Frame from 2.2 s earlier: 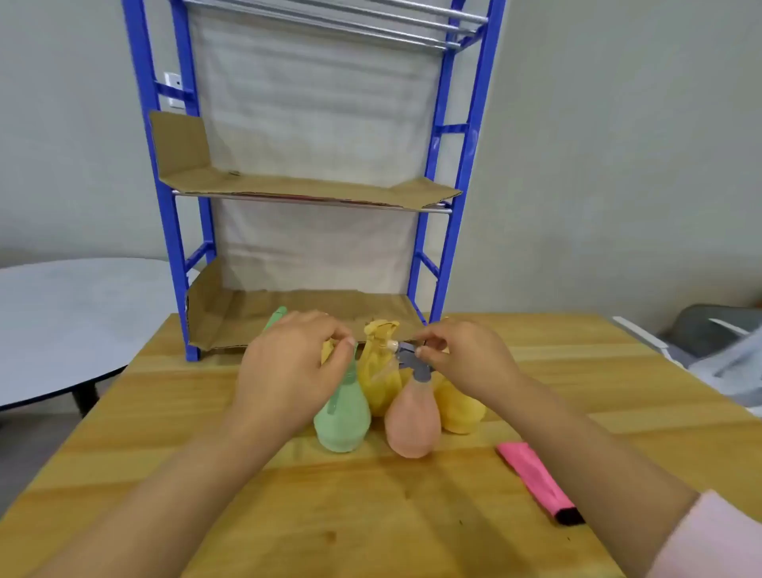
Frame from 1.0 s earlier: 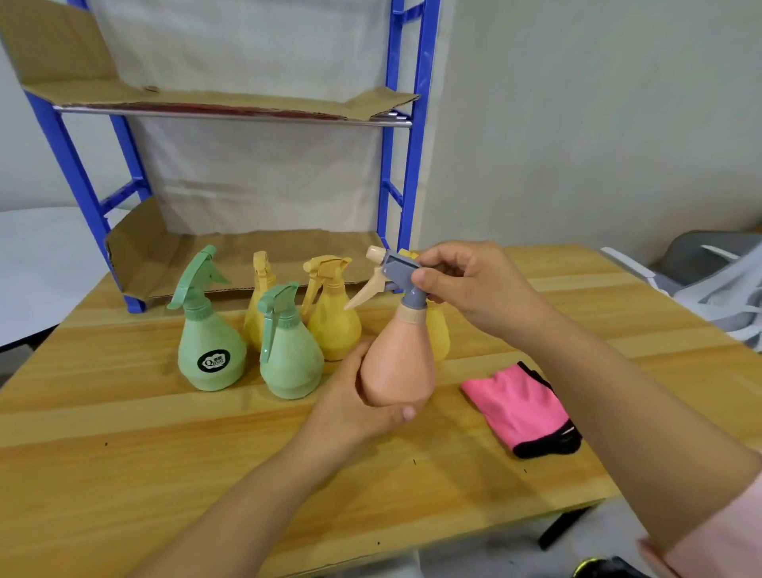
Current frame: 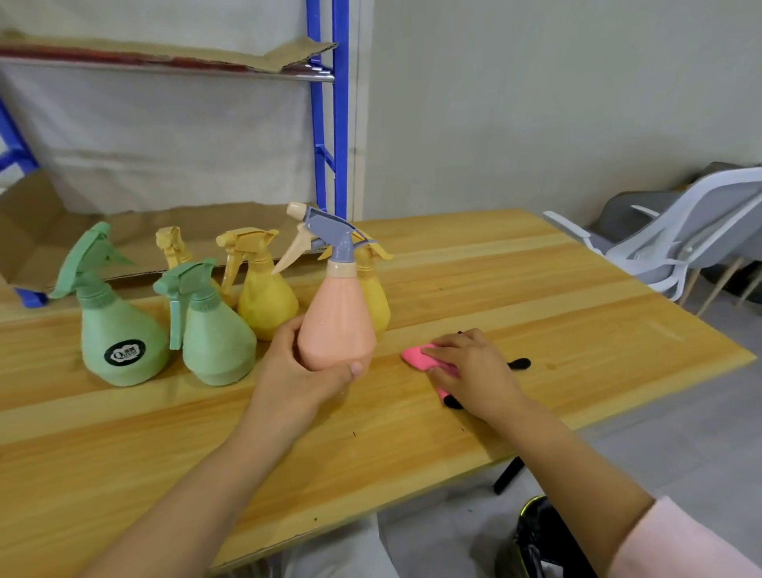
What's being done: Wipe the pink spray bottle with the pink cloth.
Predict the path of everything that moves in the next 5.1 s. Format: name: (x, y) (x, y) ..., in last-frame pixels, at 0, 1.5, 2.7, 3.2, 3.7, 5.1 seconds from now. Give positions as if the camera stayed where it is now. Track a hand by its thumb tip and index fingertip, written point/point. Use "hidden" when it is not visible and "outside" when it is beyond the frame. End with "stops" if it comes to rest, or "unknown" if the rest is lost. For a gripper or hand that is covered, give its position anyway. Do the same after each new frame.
pink spray bottle: (337, 306) (314, 260) (301, 248) (298, 286) (310, 287) (284, 255)
pink cloth with black trim: (438, 366) (316, 295) (313, 285) (313, 260) (355, 177) (302, 281)
left hand: (367, 372)/(320, 311) (292, 290)/(297, 268) (275, 286)/(302, 266) (276, 298)/(307, 273) (266, 309)/(312, 285) (251, 293)/(294, 271)
right hand: (428, 366)/(421, 345) (317, 300)/(306, 267) (319, 295)/(304, 257) (321, 270)/(298, 233) (362, 190)/(357, 151) (313, 291)/(288, 258)

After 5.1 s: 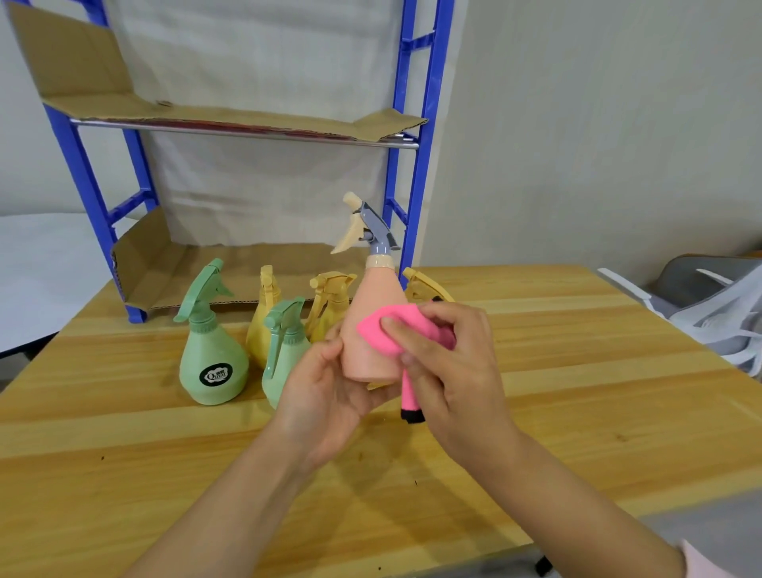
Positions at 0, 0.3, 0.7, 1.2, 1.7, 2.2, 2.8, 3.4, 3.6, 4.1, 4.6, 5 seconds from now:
pink spray bottle: (376, 304) (392, 321) (373, 310) (394, 327) (378, 308) (391, 327) (387, 299) (382, 322) (375, 299) (370, 311) (370, 302) (388, 328)
pink cloth with black trim: (402, 331) (402, 290) (402, 341) (408, 304) (402, 334) (403, 298) (404, 348) (393, 296) (375, 345) (388, 286) (387, 349) (403, 310)
left hand: (348, 336)/(382, 318) (392, 372)/(397, 327) (375, 335)/(380, 318) (397, 366)/(392, 316) (363, 331)/(379, 314) (396, 356)/(392, 309) (355, 311)/(385, 306) (343, 301)/(385, 293) (330, 296)/(367, 283) (351, 303)/(378, 302) (342, 302)/(383, 303) (397, 376)/(385, 298)
right hand: (409, 341)/(390, 310) (414, 297)/(393, 264) (404, 358)/(392, 317) (418, 313)/(401, 276) (407, 354)/(391, 313) (415, 309)/(391, 273) (409, 359)/(393, 322) (400, 311)/(379, 275) (373, 361)/(350, 333) (398, 278)/(375, 252) (386, 358)/(364, 335) (414, 317)/(395, 283)

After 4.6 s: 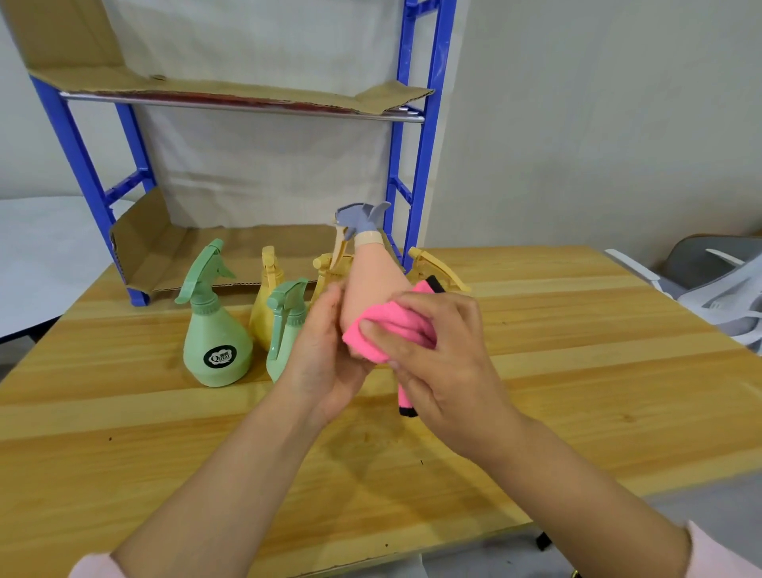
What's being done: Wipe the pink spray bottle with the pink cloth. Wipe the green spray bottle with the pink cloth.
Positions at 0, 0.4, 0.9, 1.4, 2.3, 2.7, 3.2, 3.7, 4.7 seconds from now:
pink spray bottle: (375, 281) (395, 308) (383, 285) (402, 301) (403, 239) (399, 246) (353, 250) (96, 295) (60, 333)
pink cloth with black trim: (393, 329) (410, 289) (401, 321) (416, 283) (433, 285) (450, 313) (408, 323) (267, 367) (195, 418)
left hand: (347, 281)/(389, 282) (404, 356)/(390, 277) (351, 288)/(375, 263) (382, 296)/(404, 275) (388, 241)/(412, 256) (394, 249)/(396, 252) (377, 283)/(349, 254) (164, 360)/(114, 278) (106, 370)/(44, 320)
right hand: (392, 338)/(369, 314) (421, 296)/(401, 261) (399, 336)/(378, 308) (419, 290)/(390, 267) (419, 285)/(420, 263) (435, 307)/(443, 299) (384, 321)/(389, 318) (259, 373)/(246, 362) (202, 440)/(177, 410)

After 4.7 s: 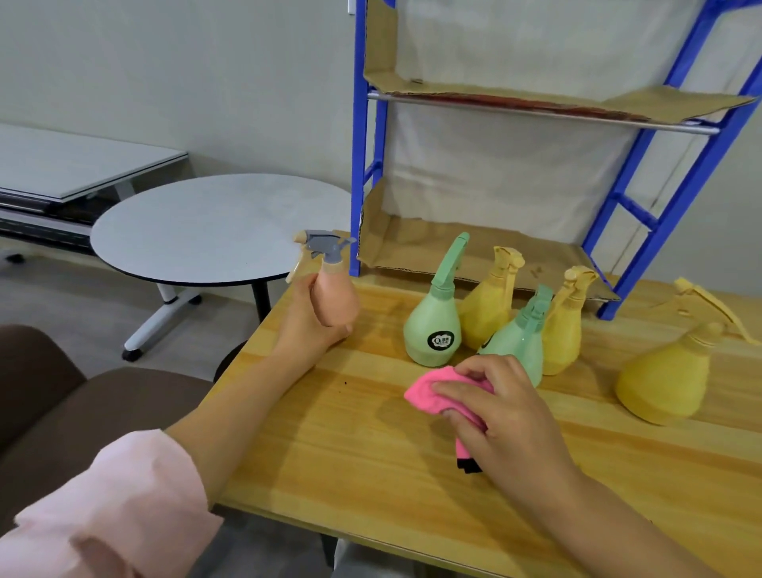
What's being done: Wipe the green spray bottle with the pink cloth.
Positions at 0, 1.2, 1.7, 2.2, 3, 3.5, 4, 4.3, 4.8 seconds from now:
pink cloth with black trim: (445, 394) (539, 402) (662, 316) (690, 348) (724, 305) (710, 389) outside outside outside
green spray bottle with black label: (435, 317) (450, 323) (568, 329) (695, 321) (725, 356) (704, 321) outside outside (747, 333)
left hand: (355, 327)/(320, 276) (456, 378)/(435, 328) (542, 417)/(524, 326) (673, 387)/(608, 321) (723, 398)/(632, 327) (616, 340)/(660, 333) (740, 397)/(681, 321) outside/(682, 352) (671, 337)/(695, 348)
right hand: (446, 415)/(434, 383) (541, 411)/(527, 383) (650, 319)/(683, 275) (687, 362)/(663, 316) (726, 318)/(721, 267) (694, 402)/(697, 367) outside outside/(755, 300) (753, 409)/(737, 371)

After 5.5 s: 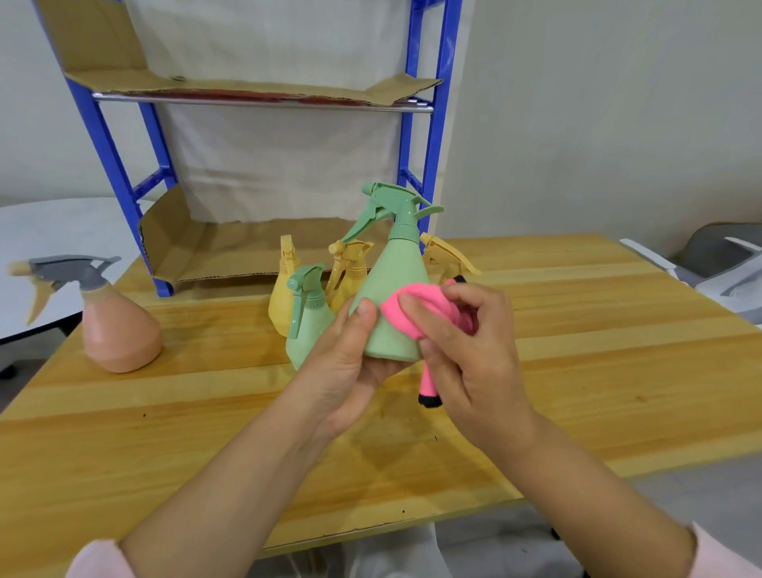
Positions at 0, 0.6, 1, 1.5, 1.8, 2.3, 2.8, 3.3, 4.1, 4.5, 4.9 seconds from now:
pink cloth with black trim: (424, 311) (423, 278) (411, 286) (418, 326) (428, 259) (419, 307) (430, 277) (413, 311) (410, 295) (412, 333) (448, 294)
green spray bottle with black label: (394, 284) (399, 281) (394, 270) (393, 268) (403, 289) (401, 273) (390, 268) (386, 263) (392, 267) (391, 259) (394, 235)
left hand: (381, 290)/(396, 291) (405, 325)/(392, 270) (369, 278)/(390, 269) (390, 327)/(381, 263) (407, 353)/(390, 273) (361, 292)/(384, 265) (402, 325)/(395, 270) (373, 277)/(380, 259) (366, 280)/(381, 262) (364, 273)/(396, 274) (370, 230)/(398, 239)
right hand: (426, 325)/(413, 286) (431, 288)/(414, 249) (420, 297)/(397, 263) (416, 331)/(399, 303) (435, 269)/(419, 231) (424, 317)/(409, 281) (442, 285)/(429, 250) (413, 324)/(395, 289) (415, 310)/(393, 274) (394, 328)/(382, 314) (434, 291)/(432, 277)

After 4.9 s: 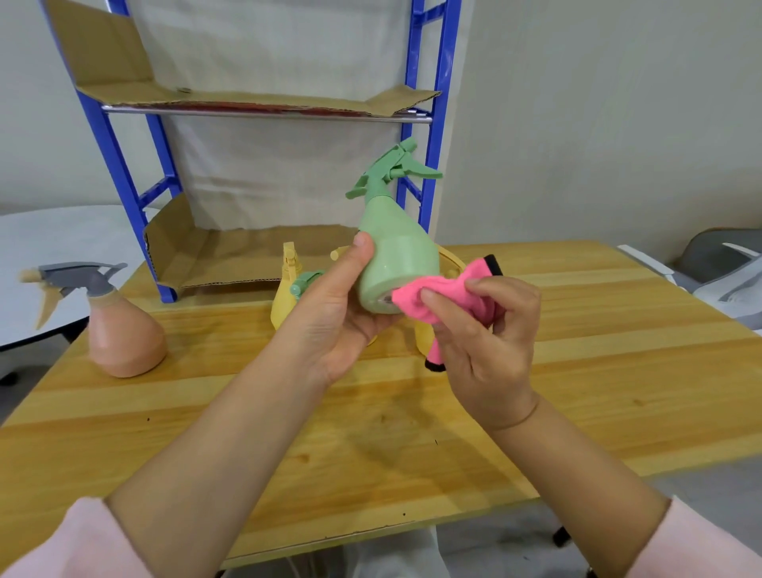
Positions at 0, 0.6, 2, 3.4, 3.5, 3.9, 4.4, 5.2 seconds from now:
pink cloth with black trim: (446, 299) (453, 312) (428, 263) (409, 319) (411, 324) (418, 301) (413, 314) (418, 264)
green spray bottle with black label: (394, 242) (392, 231) (408, 305) (374, 280) (377, 278) (390, 275) (392, 286) (375, 302)
left hand: (371, 238)/(398, 246) (400, 249)/(386, 241) (418, 385)/(399, 290) (380, 333)/(370, 286) (371, 321)/(373, 285) (345, 289)/(383, 285) (383, 306)/(401, 298) (344, 299)/(398, 310)
right hand: (433, 296)/(431, 282) (439, 310)/(437, 302) (433, 273)/(414, 244) (411, 328)/(391, 299) (414, 331)/(399, 304) (418, 317)/(405, 284) (411, 322)/(394, 294) (419, 276)/(409, 244)

